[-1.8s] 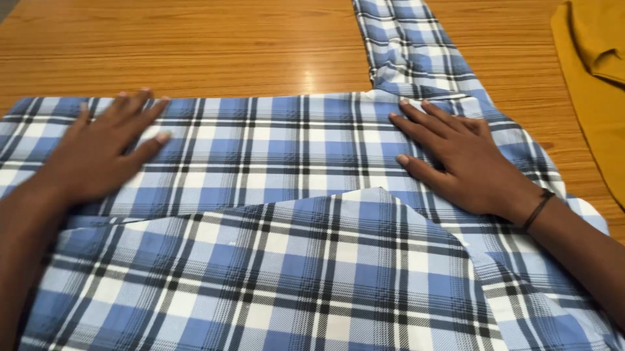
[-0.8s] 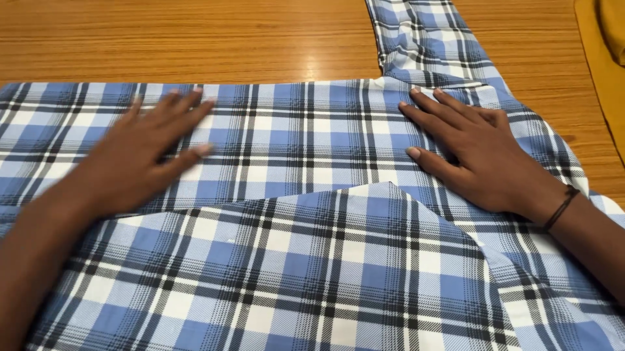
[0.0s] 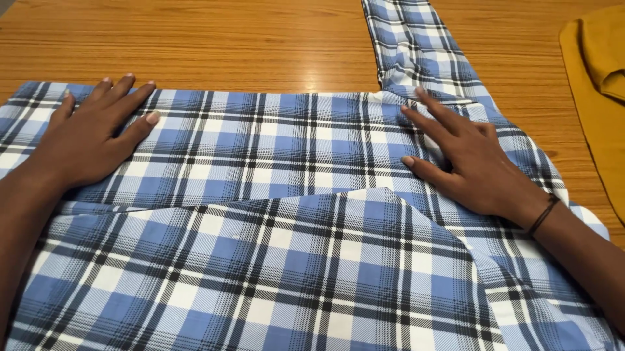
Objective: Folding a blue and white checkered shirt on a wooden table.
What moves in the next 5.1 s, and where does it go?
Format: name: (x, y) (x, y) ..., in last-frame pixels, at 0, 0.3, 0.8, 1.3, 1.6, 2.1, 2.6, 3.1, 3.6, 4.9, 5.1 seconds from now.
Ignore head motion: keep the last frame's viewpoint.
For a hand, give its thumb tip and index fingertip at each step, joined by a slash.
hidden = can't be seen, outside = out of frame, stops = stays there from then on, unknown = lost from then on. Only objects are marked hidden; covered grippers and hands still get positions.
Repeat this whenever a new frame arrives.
left hand: (152, 122)/(143, 85) (149, 121)/(137, 85) (146, 119)/(128, 85) (144, 122)/(128, 87) (144, 122)/(127, 88) (144, 123)/(126, 87) (143, 122)/(126, 85) (143, 124)/(126, 86) (143, 123)/(126, 86) (165, 135)/(163, 94) (127, 116)/(106, 80)
right hand: (412, 166)/(405, 116) (422, 148)/(430, 99) (452, 105)/(469, 110) (396, 68)/(386, 51) (402, 67)/(398, 37) (398, 66)/(394, 46) (393, 69)/(378, 53) (412, 67)/(401, 49) (428, 63)/(421, 43) (378, 89)/(378, 61) (382, 90)/(382, 60)

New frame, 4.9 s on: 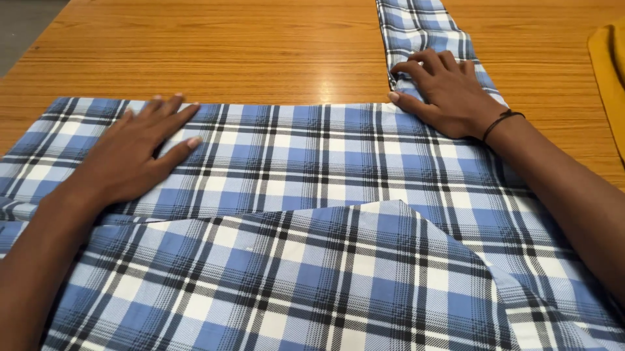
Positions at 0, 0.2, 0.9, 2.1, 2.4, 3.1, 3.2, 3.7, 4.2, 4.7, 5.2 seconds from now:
left hand: (191, 144)/(190, 106) (156, 126)/(138, 93) (151, 120)/(125, 93) (110, 119)/(94, 91) (210, 132)/(219, 101) (115, 126)/(83, 102) (107, 120)/(72, 96) (239, 166)/(251, 125) (94, 122)/(69, 90) (261, 172)/(261, 129) (194, 139)/(179, 103)
right hand: (396, 99)/(396, 72) (400, 100)/(400, 71) (402, 166)/(390, 130) (409, 167)/(399, 127) (411, 166)/(400, 128) (412, 166)/(400, 128) (413, 166)/(400, 128) (412, 167)/(400, 128) (412, 166)/(400, 128) (413, 167)/(399, 127) (434, 155)/(423, 107)

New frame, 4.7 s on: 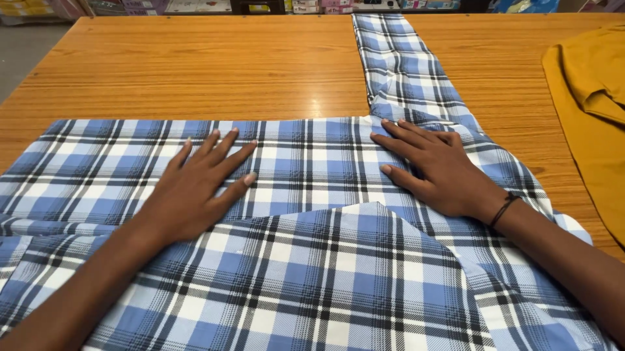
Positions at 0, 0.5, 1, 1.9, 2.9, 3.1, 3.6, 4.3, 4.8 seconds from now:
blue and white checkered shirt: (322, 209) (321, 204) (323, 204) (320, 202) (314, 199) (309, 200) (311, 196) (309, 199) (312, 203)
left hand: (248, 181)/(248, 141) (185, 152)/(170, 119) (183, 150)/(164, 119) (83, 133)/(46, 114) (232, 137)/(224, 107) (139, 129)/(126, 105) (107, 120)/(91, 99) (87, 129)/(47, 116) (235, 166)/(235, 129)
right hand: (388, 171)/(374, 136) (407, 160)/(396, 117) (484, 107)/(485, 86) (401, 195)/(380, 148) (397, 192)/(387, 139) (395, 191)/(384, 138) (395, 190)/(385, 136) (406, 177)/(395, 133) (407, 178)/(395, 133)

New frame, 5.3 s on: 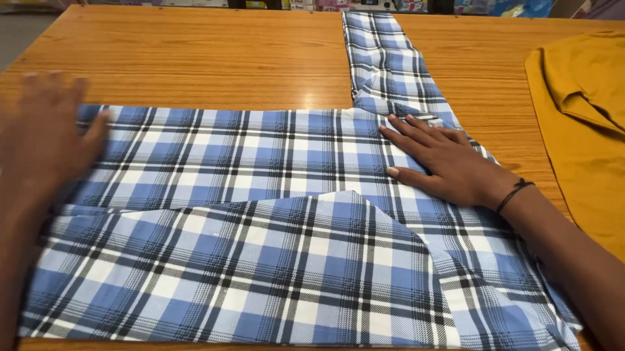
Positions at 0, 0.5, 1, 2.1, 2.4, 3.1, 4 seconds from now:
left hand: (113, 115)/(83, 81) (236, 164)/(237, 125) (116, 123)/(85, 99) (106, 126)/(87, 100) (74, 116)/(50, 97) (242, 173)/(245, 133) (240, 172)/(244, 132)
right hand: (396, 173)/(387, 130) (393, 180)/(381, 131) (415, 160)/(413, 118) (414, 165)/(410, 121) (416, 165)/(411, 121) (398, 186)/(378, 139) (472, 124)/(458, 111)

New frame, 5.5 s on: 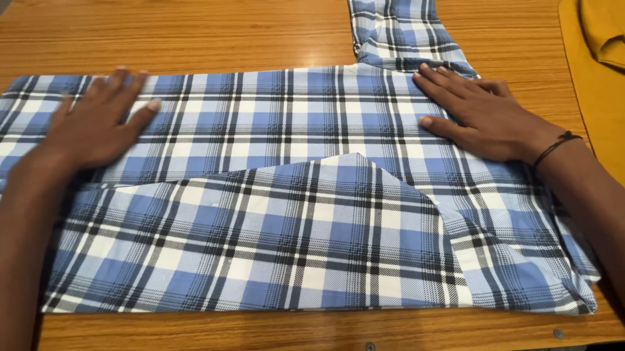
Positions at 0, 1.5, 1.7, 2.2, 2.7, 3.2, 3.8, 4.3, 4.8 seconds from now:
left hand: (153, 107)/(137, 74) (115, 107)/(94, 70) (111, 107)/(90, 70) (67, 98)/(37, 77) (249, 143)/(250, 96) (235, 142)/(237, 99) (105, 100)/(83, 66) (314, 241)/(329, 171) (187, 129)/(187, 90)
right hand: (428, 122)/(422, 79) (394, 158)/(371, 105) (419, 136)/(404, 90) (440, 122)/(432, 82) (433, 118)/(426, 76) (366, 235)/(327, 173) (364, 238)/(326, 177) (372, 242)/(338, 166) (370, 237)/(338, 162)

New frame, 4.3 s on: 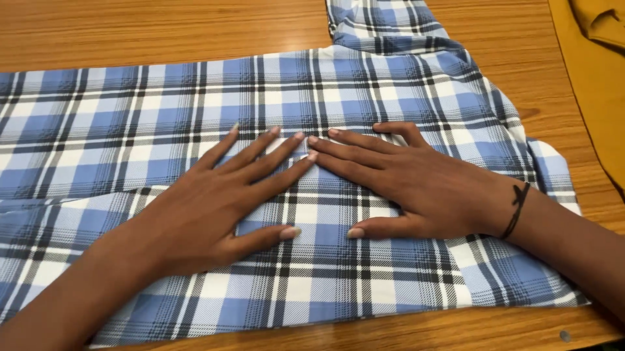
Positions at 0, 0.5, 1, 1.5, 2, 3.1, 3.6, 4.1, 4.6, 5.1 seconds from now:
blue and white checkered shirt: (278, 158) (281, 154) (278, 149) (278, 153) (280, 154) (281, 142) (290, 140) (290, 139) (294, 141) (290, 144)
left hand: (293, 235)/(309, 161) (153, 118)/(152, 74) (146, 115)/(140, 69) (147, 118)/(142, 73) (146, 118)/(142, 73) (331, 77)/(322, 42) (336, 80)/(327, 44) (280, 78)/(257, 40) (29, 87)/outside (262, 207)/(251, 143)
right hand: (355, 234)/(319, 155) (353, 229)/(319, 151) (437, 82)/(422, 49) (419, 93)/(426, 61) (397, 115)/(388, 74) (393, 103)/(384, 55) (349, 86)/(341, 50) stops

